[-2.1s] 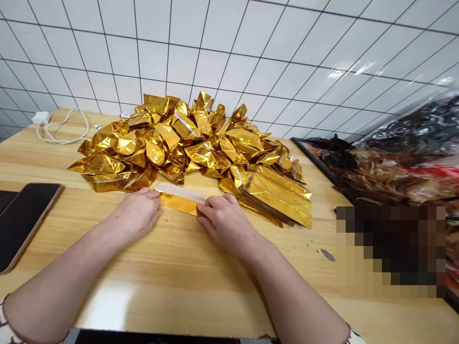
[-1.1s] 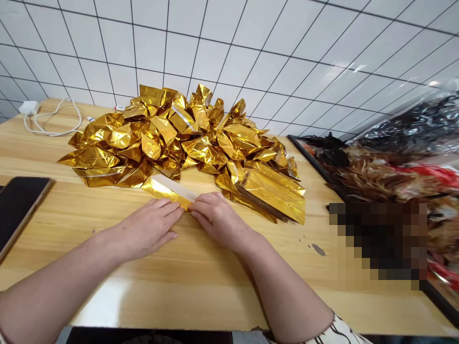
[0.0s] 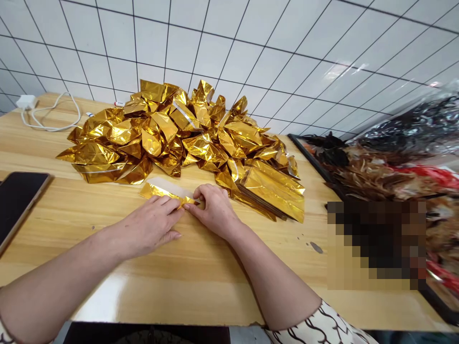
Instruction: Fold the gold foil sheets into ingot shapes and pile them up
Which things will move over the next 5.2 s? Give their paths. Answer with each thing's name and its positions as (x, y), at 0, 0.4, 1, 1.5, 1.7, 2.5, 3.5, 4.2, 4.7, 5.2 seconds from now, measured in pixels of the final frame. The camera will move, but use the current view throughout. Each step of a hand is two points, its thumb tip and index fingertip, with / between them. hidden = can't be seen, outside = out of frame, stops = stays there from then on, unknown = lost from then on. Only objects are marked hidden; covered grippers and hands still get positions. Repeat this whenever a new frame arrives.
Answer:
gold foil sheet: (171, 195) (171, 193) (170, 195) (169, 199) (170, 198) (173, 204) stops
left hand: (178, 232)/(183, 214) (178, 230)/(182, 218) (176, 227)/(179, 218) (143, 200)/(153, 203) (139, 201)/(153, 202) (154, 201)/(163, 208) (161, 207)/(157, 207) (157, 198)/(161, 189) (156, 199)/(158, 198) (160, 200)/(165, 205)
right hand: (184, 203)/(193, 201) (190, 200)/(198, 201) (186, 202)/(183, 208) (188, 204)/(184, 207) (188, 203)/(184, 206) (187, 204)/(186, 207) (183, 205)/(185, 206) (185, 201)/(184, 189) (187, 201)/(185, 198) (187, 201)/(181, 204)

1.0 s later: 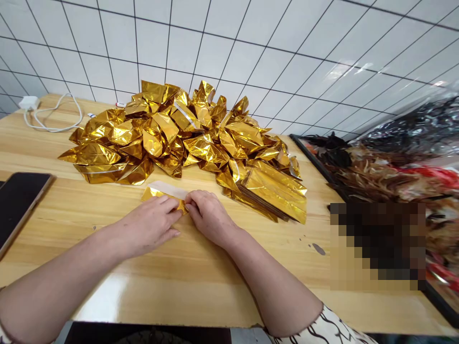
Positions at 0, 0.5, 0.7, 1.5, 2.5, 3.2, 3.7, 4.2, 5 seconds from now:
gold foil sheet: (171, 196) (170, 199) (171, 199) (173, 204) (174, 204) (173, 203) (173, 205) stops
left hand: (176, 228)/(179, 219) (143, 200)/(153, 204) (139, 201)/(154, 203) (155, 201)/(164, 208) (162, 207)/(158, 207) (157, 198)/(162, 189) (156, 200)/(159, 198) (161, 200)/(166, 206) (161, 201)/(159, 208)
right hand: (187, 203)/(184, 208) (188, 204)/(185, 207) (189, 204)/(184, 206) (188, 205)/(187, 207) (184, 205)/(185, 206) (186, 201)/(185, 189) (187, 202)/(186, 198) (187, 201)/(182, 204) (191, 203)/(188, 209)

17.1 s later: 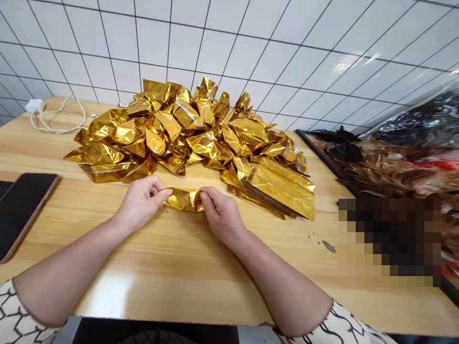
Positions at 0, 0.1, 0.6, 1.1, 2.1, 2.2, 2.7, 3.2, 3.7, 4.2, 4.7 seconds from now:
gold foil sheet: (184, 200) (184, 199) (184, 200) (183, 200) (183, 189) (187, 179) (270, 63) hidden hidden hidden hidden
gold foil sheet: (284, 185) (284, 185) (284, 185) (284, 185) (284, 185) (284, 185) (284, 185) (276, 179) (280, 176) (189, 207) (183, 198)
left hand: (172, 190)/(162, 198) (173, 190)/(163, 197) (171, 190)/(167, 200) (172, 191)/(164, 198) (170, 169)/(161, 183) (166, 165)/(160, 181) (166, 170)/(162, 184) (170, 180)/(167, 189) (169, 183)/(168, 190) (182, 177)/(176, 194) (176, 179)/(172, 177)
right hand: (200, 193)/(198, 203) (201, 192)/(199, 203) (202, 193)/(196, 201) (200, 193)/(194, 202) (200, 196)/(200, 202) (205, 190)/(208, 197) (256, 98)/(262, 79) (261, 191)/(259, 186) (266, 194)/(264, 202) (195, 215)/(193, 225) (208, 183)/(214, 175)

